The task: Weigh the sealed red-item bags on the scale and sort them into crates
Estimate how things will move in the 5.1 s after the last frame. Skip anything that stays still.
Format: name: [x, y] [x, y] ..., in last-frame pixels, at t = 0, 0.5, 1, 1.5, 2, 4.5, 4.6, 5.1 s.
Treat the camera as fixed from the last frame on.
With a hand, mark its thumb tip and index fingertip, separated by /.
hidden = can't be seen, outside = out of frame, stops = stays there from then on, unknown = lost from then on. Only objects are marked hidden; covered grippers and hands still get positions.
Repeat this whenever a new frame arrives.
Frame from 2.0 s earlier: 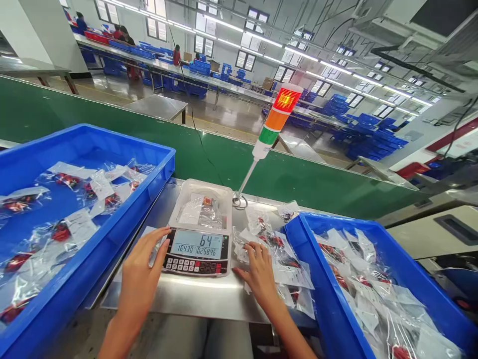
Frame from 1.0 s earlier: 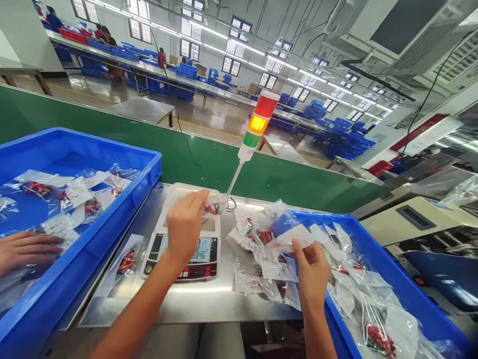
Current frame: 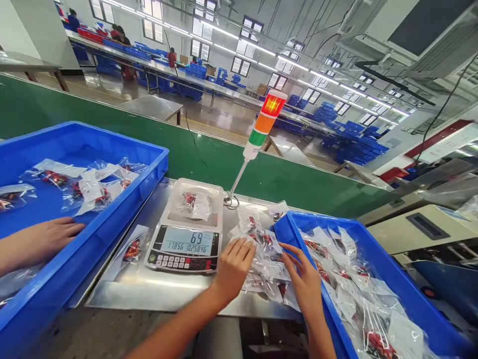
sealed bag of red items: [196, 203] [196, 203] [196, 203] [196, 203] [179, 177] hidden hidden hidden
sealed bag of red items: hidden [278, 266] [278, 266] [252, 215] [233, 178] hidden hidden hidden
sealed bag of red items: hidden hidden hidden hidden hidden [278, 275] [278, 287] [278, 283]
left hand: [247, 256]/[254, 249] [230, 275]/[241, 264] [227, 273]/[240, 259] [233, 280]/[245, 271] [162, 167]/[166, 171] [179, 219]/[187, 209] [194, 232]/[196, 223] [193, 244]/[197, 240]
right hand: [283, 254]/[279, 247] [255, 302]/[253, 289] [277, 298]/[265, 285] [251, 222]/[247, 221] [236, 192]/[229, 188] [266, 300]/[280, 284] [272, 304]/[276, 291] [288, 287]/[276, 277]

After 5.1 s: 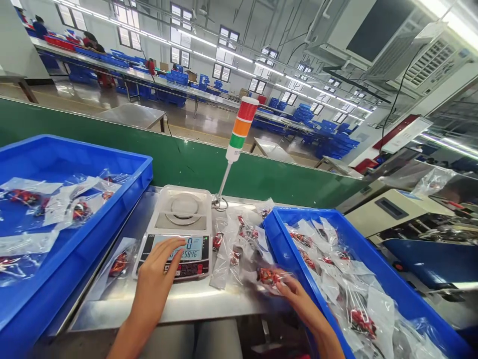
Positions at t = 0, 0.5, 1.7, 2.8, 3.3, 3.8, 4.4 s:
sealed bag of red items: [269, 277] [224, 259] [180, 206] [180, 206] [166, 187] [87, 208] hidden
sealed bag of red items: hidden hidden [248, 268] [263, 274] [259, 273] [256, 265] [180, 212]
left hand: [181, 250]/[186, 245] [182, 259]/[180, 243] [139, 217]/[152, 207] [178, 243]/[183, 238] [159, 186]/[162, 188] unknown
right hand: [277, 279]/[267, 272] [236, 260]/[228, 248] [246, 284]/[247, 260] [277, 266]/[283, 259] [263, 255]/[265, 243] [270, 250]/[264, 254] [215, 217]/[208, 213]

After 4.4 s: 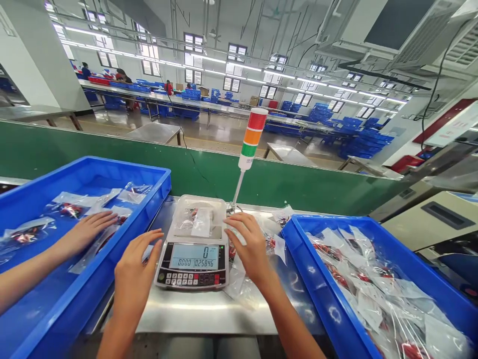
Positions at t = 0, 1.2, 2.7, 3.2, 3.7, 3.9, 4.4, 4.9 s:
sealed bag of red items: [273, 245] [276, 268] [197, 214] [195, 194] [133, 227] [93, 248] [93, 248] hidden
sealed bag of red items: hidden [241, 251] [242, 250] [253, 215] [193, 212] stops
sealed bag of red items: hidden hidden hidden hidden hidden [253, 232] [259, 242] [268, 244]
left hand: [161, 240]/[164, 235] [186, 209]/[191, 209] [177, 238]/[182, 234] [190, 194]/[191, 195] [106, 214]/[90, 204] [148, 225]/[146, 217] [189, 223]/[193, 217] [196, 224]/[203, 220]
right hand: [229, 226]/[222, 222] [282, 274]/[292, 276] [253, 255]/[252, 262] [264, 226]/[257, 227] [240, 230]/[236, 227] [247, 247]/[246, 237] [272, 245]/[267, 242] [283, 247]/[281, 246]

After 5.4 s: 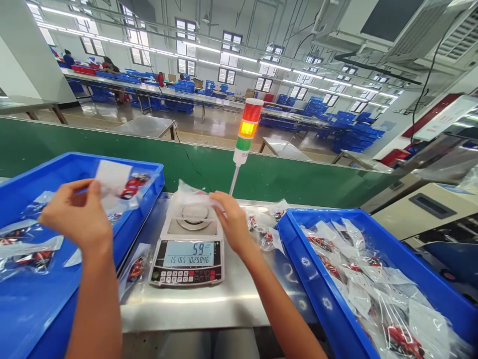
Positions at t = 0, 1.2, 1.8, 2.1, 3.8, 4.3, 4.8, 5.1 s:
sealed bag of red items: [123, 184] [100, 233] hidden hidden hidden hidden hidden hidden
sealed bag of red items: [193, 201] [194, 214] [100, 183] hidden hidden hidden hidden hidden
sealed bag of red items: [270, 238] [284, 262] [194, 215] [194, 215] [194, 215] hidden hidden hidden
sealed bag of red items: [252, 221] [252, 221] [242, 230] [239, 232] [196, 209] stops
left hand: [97, 182]/[96, 181] [189, 218]/[194, 211] [84, 182]/[79, 175] [102, 211]/[90, 197] [66, 208]/[38, 197] [159, 232]/[163, 232] [175, 230]/[178, 223] [190, 207]/[198, 208]
right hand: [217, 207]/[210, 202] [289, 263]/[291, 257] [223, 213]/[221, 199] [239, 237]/[240, 224] [233, 209]/[231, 203] [316, 279]/[313, 274] unknown

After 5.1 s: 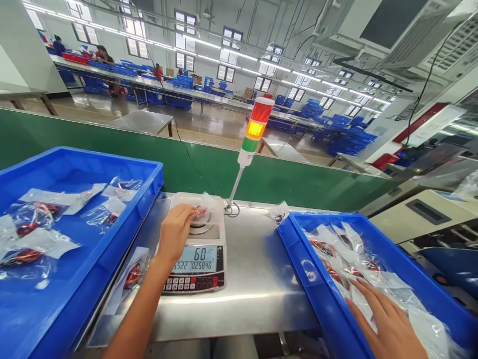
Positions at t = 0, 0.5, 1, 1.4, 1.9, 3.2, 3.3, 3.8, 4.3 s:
clear plastic weighing tray: [196, 216] [196, 216] [196, 216] [196, 216] [197, 210] [211, 203] [211, 200] [202, 205] [208, 216]
sealed bag of red items: [199, 211] [42, 248] [42, 248] [42, 248] [42, 248] [42, 248] [42, 248] [42, 248] hidden
sealed bag of red items: hidden [278, 267] [249, 231] [258, 253] [256, 257] stops
left hand: [194, 210]/[202, 211] [168, 280]/[177, 274] [161, 213]/[164, 207] [142, 245]/[145, 237] [168, 205]/[174, 201] [137, 275]/[139, 262] [138, 275]/[138, 262] [140, 280]/[121, 256] [180, 198]/[181, 195]
right hand: [343, 301]/[337, 278] [273, 272]/[268, 269] [246, 226]/[241, 229] [259, 245]/[260, 251] [220, 212]/[221, 210] [233, 212]/[234, 210] [231, 212]/[233, 210] [227, 209]/[226, 208] [192, 186]/[191, 193]

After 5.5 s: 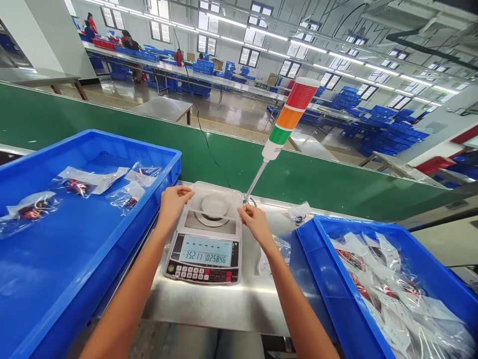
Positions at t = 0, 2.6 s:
left hand: [197, 190]/[193, 193] [154, 262]/[156, 243]
right hand: [236, 207]/[242, 219] [355, 228]/[349, 230]

